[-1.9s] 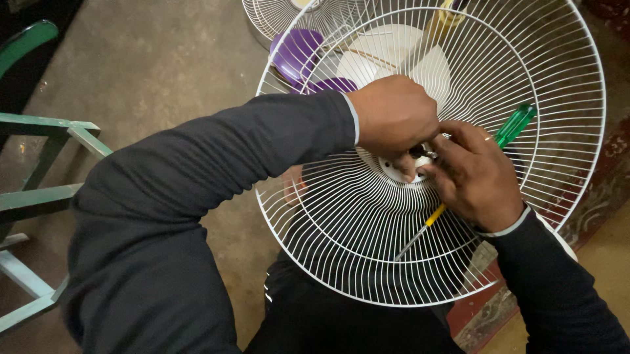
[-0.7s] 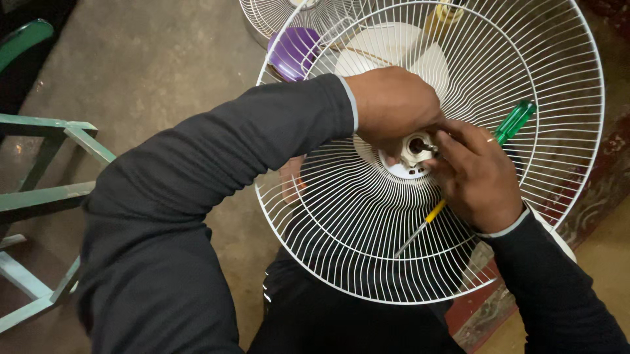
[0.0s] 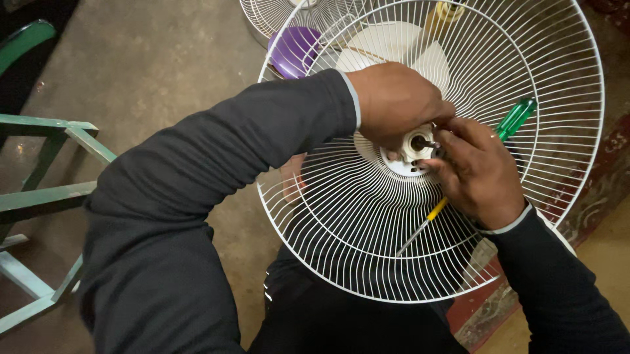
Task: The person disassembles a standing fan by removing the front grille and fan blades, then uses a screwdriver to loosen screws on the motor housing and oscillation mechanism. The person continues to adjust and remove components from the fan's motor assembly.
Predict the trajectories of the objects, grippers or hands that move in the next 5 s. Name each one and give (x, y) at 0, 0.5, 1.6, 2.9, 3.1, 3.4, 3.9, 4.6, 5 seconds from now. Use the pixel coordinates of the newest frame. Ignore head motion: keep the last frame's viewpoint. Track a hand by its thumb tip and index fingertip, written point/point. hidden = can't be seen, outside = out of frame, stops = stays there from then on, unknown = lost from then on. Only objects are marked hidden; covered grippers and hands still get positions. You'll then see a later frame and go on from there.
left hand: (403, 159)/(442, 123) (397, 173)/(435, 140) (404, 174)/(417, 136) (395, 152)/(432, 126) (393, 159)/(425, 123) (397, 166)/(417, 123) (394, 167)/(422, 129) (392, 155)/(448, 117) (396, 161)/(411, 128)
right hand: (426, 166)/(440, 132) (426, 175)/(444, 132) (423, 174)/(444, 137) (428, 162)/(440, 129) (433, 168)/(445, 129) (422, 169)/(440, 132) (433, 166)/(447, 123) (441, 151)/(438, 122) (432, 168)/(442, 135)

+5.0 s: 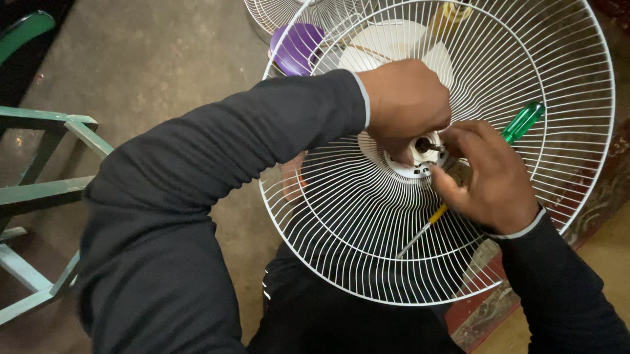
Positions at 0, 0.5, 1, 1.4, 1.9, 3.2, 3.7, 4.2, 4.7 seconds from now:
left hand: (399, 163)/(415, 130) (396, 150)/(431, 127) (403, 161)/(413, 125) (403, 150)/(435, 123) (405, 166)/(409, 125) (388, 161)/(432, 123) (391, 164)/(412, 119) (389, 168)/(434, 115) (395, 169)/(402, 125)
right hand: (435, 171)/(446, 138) (440, 159)/(446, 130) (425, 174)/(450, 133) (442, 156)/(444, 128) (430, 175)/(449, 133) (430, 165)/(447, 127) (445, 162)/(452, 125) (425, 177)/(452, 124) (430, 168)/(446, 130)

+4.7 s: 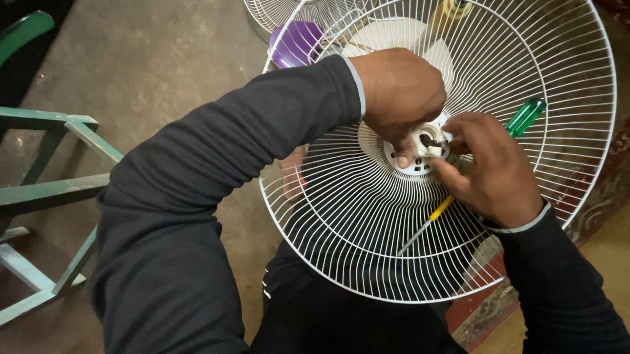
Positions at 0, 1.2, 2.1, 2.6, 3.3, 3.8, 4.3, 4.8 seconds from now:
white plastic lock nut: (428, 141) (429, 143) (458, 150) (339, 126) (274, 114) hidden hidden hidden
green and yellow screwdriver: (457, 192) (457, 192) (457, 192) (457, 192) (457, 192) (457, 192) (457, 192) (469, 183)
left hand: (397, 166)/(403, 122) (398, 158)/(433, 121) (434, 174)/(460, 127) unknown
right hand: (432, 165)/(448, 126) (441, 163)/(450, 134) (430, 166)/(435, 136) (428, 161)/(440, 131) (423, 157)/(434, 126) (420, 162)/(431, 126) (434, 179)/(443, 133) (488, 184)/(472, 164)

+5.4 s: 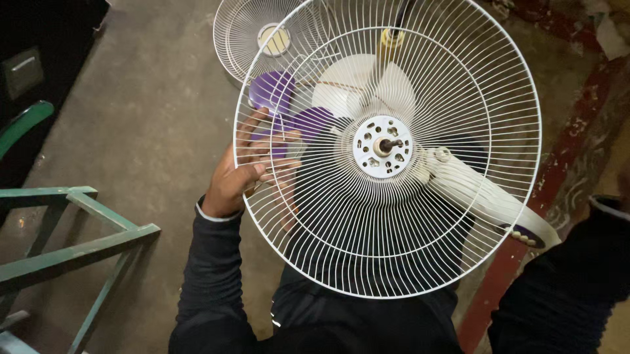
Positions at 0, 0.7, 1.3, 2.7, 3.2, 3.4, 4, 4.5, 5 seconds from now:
white wire rear fan grille: (383, 147) (397, 136) (347, 80) (219, 160) (219, 168) stops
green and yellow screwdriver: (441, 165) (445, 155) (441, 154) (456, 153) (402, 190) (402, 188) (407, 191) (416, 175) (415, 173)
white fan motor assembly with neck: (381, 149) (387, 155) (388, 147) (359, 140) (325, 172) (324, 173) (331, 194) (342, 191) (344, 181)
left hand: (261, 167)/(264, 110) (264, 165)/(270, 109) (193, 151)/(204, 96) (227, 181)/(233, 178) (301, 210)/(301, 147) (297, 187)/(297, 147) (308, 171)/(316, 159) (313, 159)/(322, 155) (313, 159)/(326, 160)
right hand: (534, 154)/(535, 146) (475, 168)/(491, 154) (441, 188)/(467, 166) (436, 192)/(469, 171) (398, 215)/(414, 189) (394, 214)/(410, 190) (400, 223)/(416, 188) (410, 214)/(415, 181) (412, 207)/(415, 175)

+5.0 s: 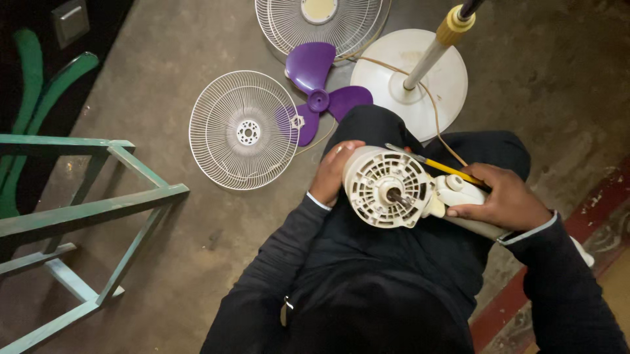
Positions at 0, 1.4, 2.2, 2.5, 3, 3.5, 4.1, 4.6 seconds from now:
green and yellow screwdriver: (461, 175) (467, 183) (459, 166) (439, 158) (403, 155) (411, 156) (526, 163) (544, 174)
white fan motor assembly with neck: (386, 185) (382, 188) (383, 189) (379, 185) (376, 185) (378, 187) (439, 198) (458, 203)
left hand: (349, 146)/(363, 147) (346, 147)/(364, 146) (346, 148)/(364, 146) (345, 148)/(361, 146) (346, 149)/(362, 146) (345, 149)/(363, 146) (403, 222)/(404, 154) (421, 230)/(429, 172)
right hand: (452, 214)/(460, 178) (468, 212)/(475, 179) (409, 240)/(437, 179) (384, 239)/(421, 166) (366, 237)/(393, 164) (370, 230)/(394, 168) (456, 249)/(493, 179) (482, 251)/(516, 185)

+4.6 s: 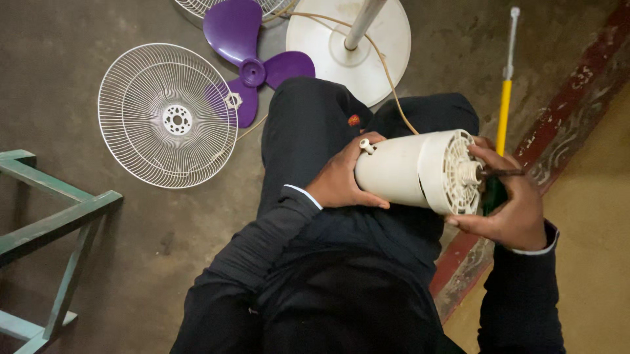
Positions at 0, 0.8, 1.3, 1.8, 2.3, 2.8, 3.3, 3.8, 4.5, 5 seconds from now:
green and yellow screwdriver: (502, 130) (498, 118) (489, 114) (472, 114) (470, 106) (472, 106) (520, 175) (457, 184) (503, 210) (487, 221)
white fan motor assembly with neck: (418, 172) (429, 151) (423, 148) (420, 153) (422, 147) (419, 148) (426, 187) (397, 193) (386, 197) (378, 201)
left hand: (385, 206)/(385, 142) (396, 192)/(381, 139) (394, 187)/(378, 138) (388, 193)/(379, 139) (387, 194)/(374, 135) (392, 185)/(372, 136) (379, 213)/(395, 144) (372, 191)/(381, 140) (372, 189)/(376, 142) (369, 187)/(376, 149)
right hand: (447, 219)/(474, 145) (485, 149)/(479, 137) (475, 146)/(473, 131) (475, 164)/(459, 132) (482, 144)/(455, 133) (474, 153)/(459, 132) (437, 247)/(490, 174) (392, 247)/(444, 185) (434, 246)/(464, 213) (438, 268)/(469, 224)

